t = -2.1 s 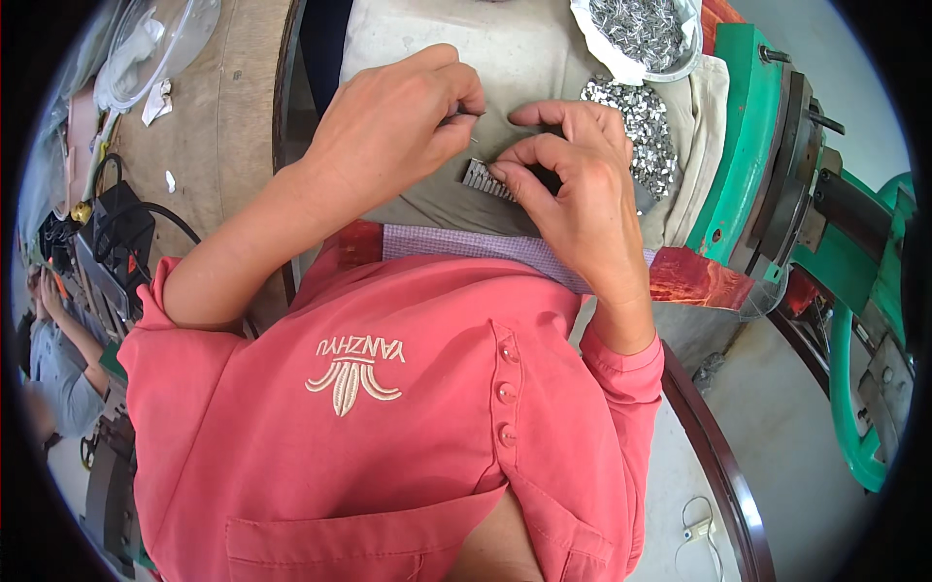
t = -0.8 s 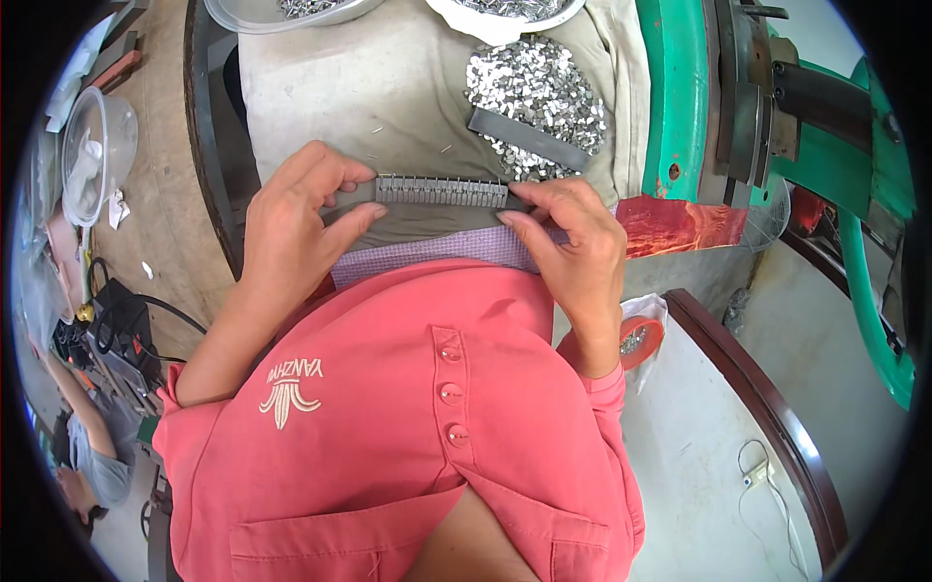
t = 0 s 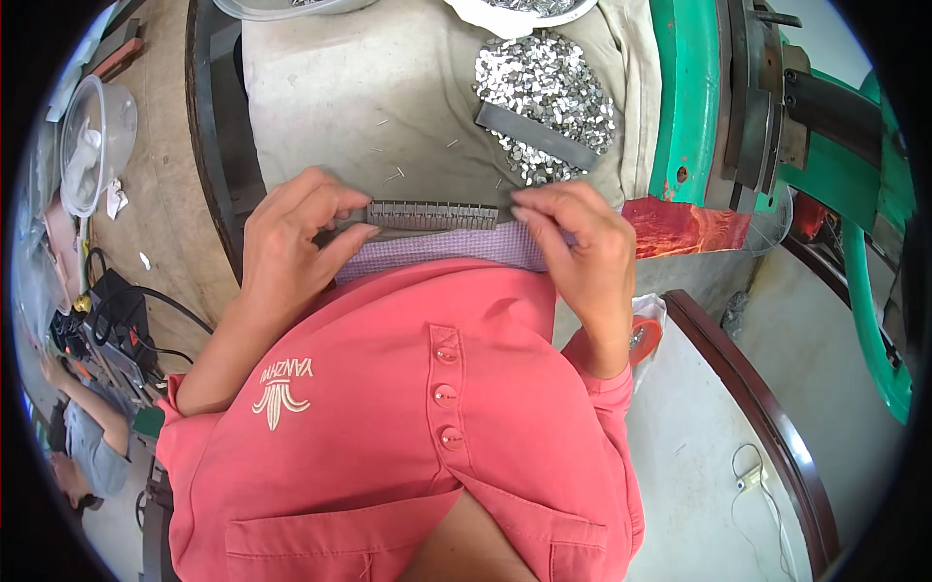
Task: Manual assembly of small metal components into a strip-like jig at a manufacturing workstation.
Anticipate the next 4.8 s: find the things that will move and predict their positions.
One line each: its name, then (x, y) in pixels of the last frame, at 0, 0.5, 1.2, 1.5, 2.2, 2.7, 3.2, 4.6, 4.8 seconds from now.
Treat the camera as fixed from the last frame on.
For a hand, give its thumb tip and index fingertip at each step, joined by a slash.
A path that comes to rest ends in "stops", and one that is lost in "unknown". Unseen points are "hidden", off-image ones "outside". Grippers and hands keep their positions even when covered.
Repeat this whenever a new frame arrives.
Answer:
slotted metal jig strip: (433, 215) (434, 215) (435, 213) (453, 209) (449, 210) (449, 210) (437, 219) (446, 228) (451, 232)
flat dark metal cover bar: (536, 135) (536, 135) (536, 135) (540, 134) (541, 133) (484, 187) (440, 207) (446, 220) (451, 222)
left hand: (363, 232)/(354, 205) (367, 231)/(357, 205) (370, 226)/(361, 203) (381, 228)/(378, 198) (363, 201)/(356, 189) (372, 198)/(357, 201) (380, 198)/(360, 204) (385, 238)/(388, 212) (378, 239)/(388, 213)
right hand: (519, 216)/(518, 199) (513, 193)/(517, 186) (507, 211)/(510, 201) (564, 183)/(573, 162) (572, 162)/(580, 136) (526, 212)/(530, 181) (489, 227)/(486, 196) (492, 245)/(508, 230) (492, 247)/(509, 222)

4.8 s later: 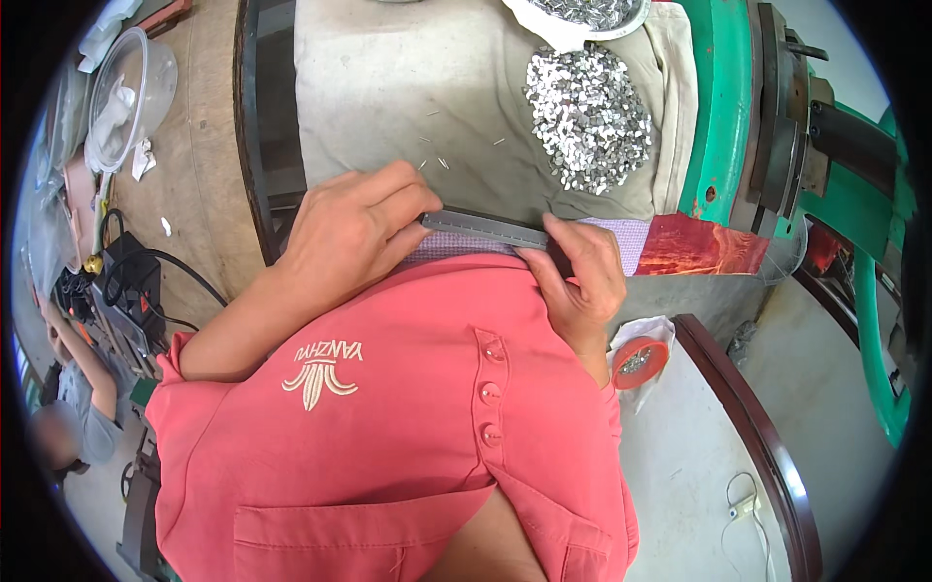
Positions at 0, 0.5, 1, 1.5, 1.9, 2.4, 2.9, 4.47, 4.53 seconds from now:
slotted metal jig strip: (484, 230) (482, 209) (480, 209) (501, 205) (736, 235) (576, 211) (534, 196) (560, 203) (556, 203)
flat dark metal cover bar: (485, 220) (484, 197) (481, 196) (492, 191) (730, 222) (557, 196) (520, 182) (557, 195) (552, 195)
left hand: (409, 231)/(423, 206) (410, 210)/(421, 189) (413, 206)/(421, 183) (417, 193)/(450, 165) (704, 178)/(735, 178) (516, 188)/(548, 173) (489, 188)/(518, 172) (515, 190)/(525, 179) (513, 190)/(522, 179)
right hand: (520, 249)/(540, 225) (524, 232)/(540, 209) (521, 228)/(540, 205) (533, 232)/(560, 214) (713, 261)/(742, 264) (584, 248)/(613, 228) (703, 222)/(758, 196) (745, 212)/(763, 205) (748, 213)/(763, 208)

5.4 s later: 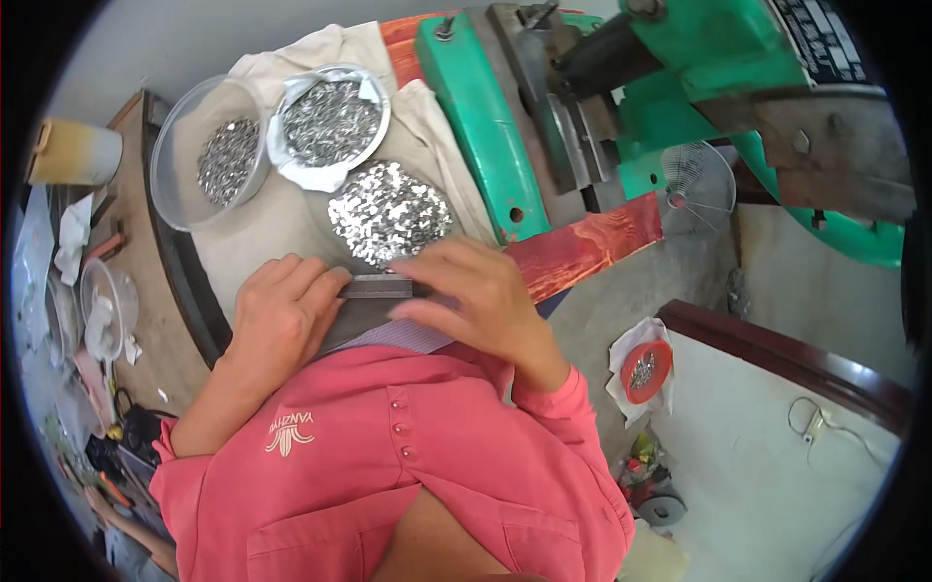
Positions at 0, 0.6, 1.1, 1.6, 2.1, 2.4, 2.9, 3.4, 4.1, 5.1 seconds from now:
slotted metal jig strip: (368, 291) (406, 303) (445, 270) (601, 226) (603, 212) (594, 194) (580, 164) (585, 143) stops
flat dark metal cover bar: (368, 282) (407, 295) (448, 260) (606, 223) (608, 211) (599, 192) (584, 162) (590, 143) stops
steel sliding die block: (577, 143) (585, 127) stops
left hand: (331, 307)/(340, 281) (371, 309)/(382, 293) (405, 269)/(417, 251) (563, 196)/(583, 187) (584, 175)/(592, 169) (558, 190)/(573, 177) (547, 195)/(584, 162) stops
right hand: (397, 303)/(394, 257) (521, 144)/(565, 108) (549, 227)/(589, 205) (595, 252)/(624, 238) (594, 235)/(618, 229) (577, 213)/(601, 204) (573, 200)/(596, 187) (606, 142)/(606, 130) (606, 133)/(597, 120) (604, 134)/(596, 121)

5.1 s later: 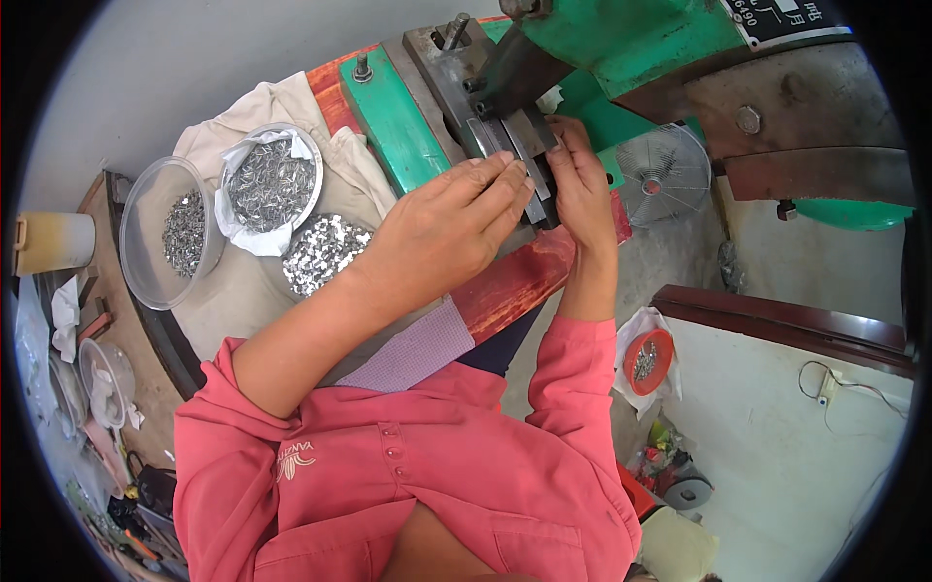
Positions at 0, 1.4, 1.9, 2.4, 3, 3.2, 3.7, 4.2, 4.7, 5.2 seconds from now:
slotted metal jig strip: (523, 157) (516, 159) (517, 123) (519, 124) (510, 124) (508, 124) (504, 127) (524, 153) stops
flat dark metal cover bar: (527, 156) (520, 158) (521, 121) (523, 122) (513, 122) (511, 122) (508, 124) (528, 151) stops
green press handwheel: (845, 201) (844, 206) (837, 195) (833, 190) (812, 179) (804, 179) (806, 172) (815, 184) (825, 200) (753, 162)
steel sliding die block: (517, 151) (512, 159) (508, 131) (510, 131) (500, 135) (498, 135) (493, 135) (511, 157) (510, 165) (517, 158)
left hand: (484, 227)/(524, 182) (495, 218)/(463, 121) (498, 155)/(458, 73) (499, 155)/(461, 71) (492, 159)/(457, 71) (485, 159)/(449, 70) (490, 160)/(457, 71) (491, 191)/(458, 101) (495, 200)/(461, 109) (501, 222)/(466, 121)
right hand: (545, 143)/(537, 131) (878, 216)/(868, 183) unknown

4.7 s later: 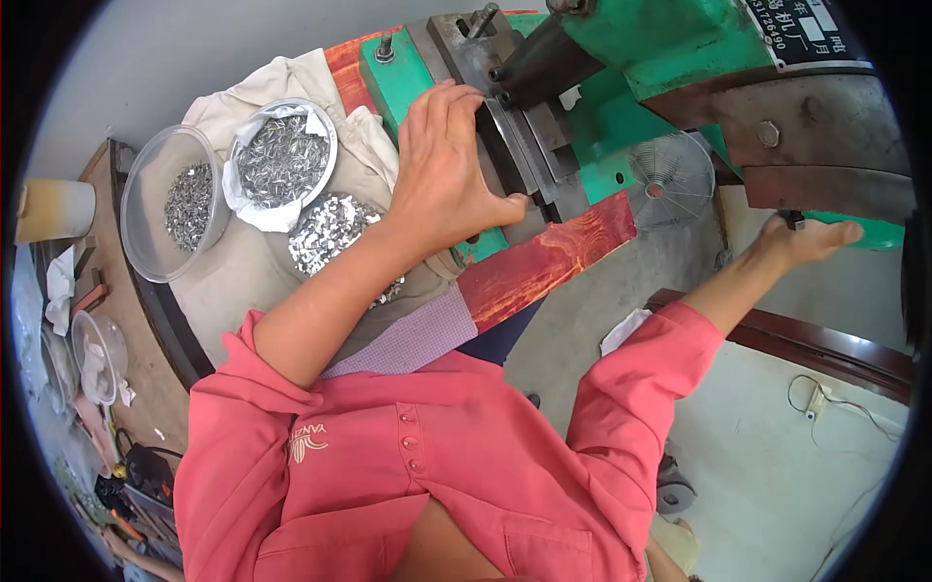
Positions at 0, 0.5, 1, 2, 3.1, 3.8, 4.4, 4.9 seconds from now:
slotted metal jig strip: (527, 153) (522, 149) (542, 141) (415, 183) (206, 91) (145, 196) (140, 184) (296, 307)
flat dark metal cover bar: (532, 151) (541, 146) (561, 136) (471, 144) (242, 52) (154, 172) (301, 232) (502, 284)
green press handwheel: (827, 211) (768, 167) stops
steel sliding die block: (524, 154) (548, 148) (542, 143) hidden hidden (490, 128) stops
left hand: (504, 189)/(476, 97) (508, 211)/(481, 109) (494, 230)/(473, 140) (409, 165)/(397, 166) (222, 100)/(239, 71) (158, 207)/(162, 179) (157, 198)/(174, 171) (314, 306)/(336, 302)
right hand: (860, 233)/(845, 201) (586, 124)/(574, 140) (580, 184)/(580, 178) (480, 194)/(488, 165) (245, 49)/(257, 51) (170, 163)/(172, 138) (305, 190)/(311, 187) (528, 267)/(520, 269)

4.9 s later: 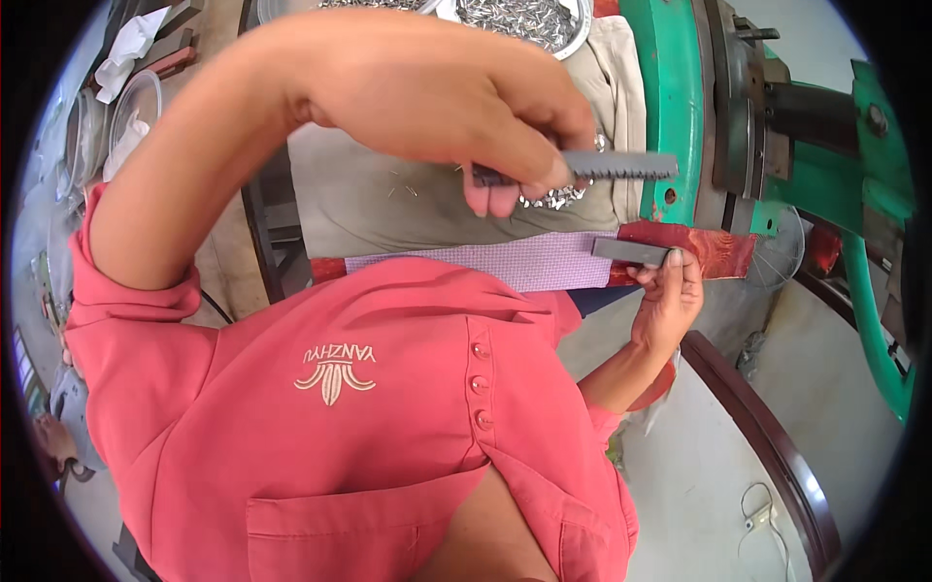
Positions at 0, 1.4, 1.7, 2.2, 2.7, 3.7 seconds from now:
slotted metal jig strip: (580, 166) (413, 263) stops
flat dark metal cover bar: (636, 253) hidden hidden hidden hidden (609, 232)
left hand: (553, 175)/(551, 184) (412, 227)/(405, 216) (405, 199)/(394, 192) (404, 199)/(394, 189) (401, 206)/(394, 195) (393, 214)/(387, 203)
right hand: (673, 253)/(663, 251) (451, 194)/(435, 180) (447, 187)/(437, 173) (441, 183)/(430, 171) (443, 185)/(434, 175) (429, 196)/(429, 187)

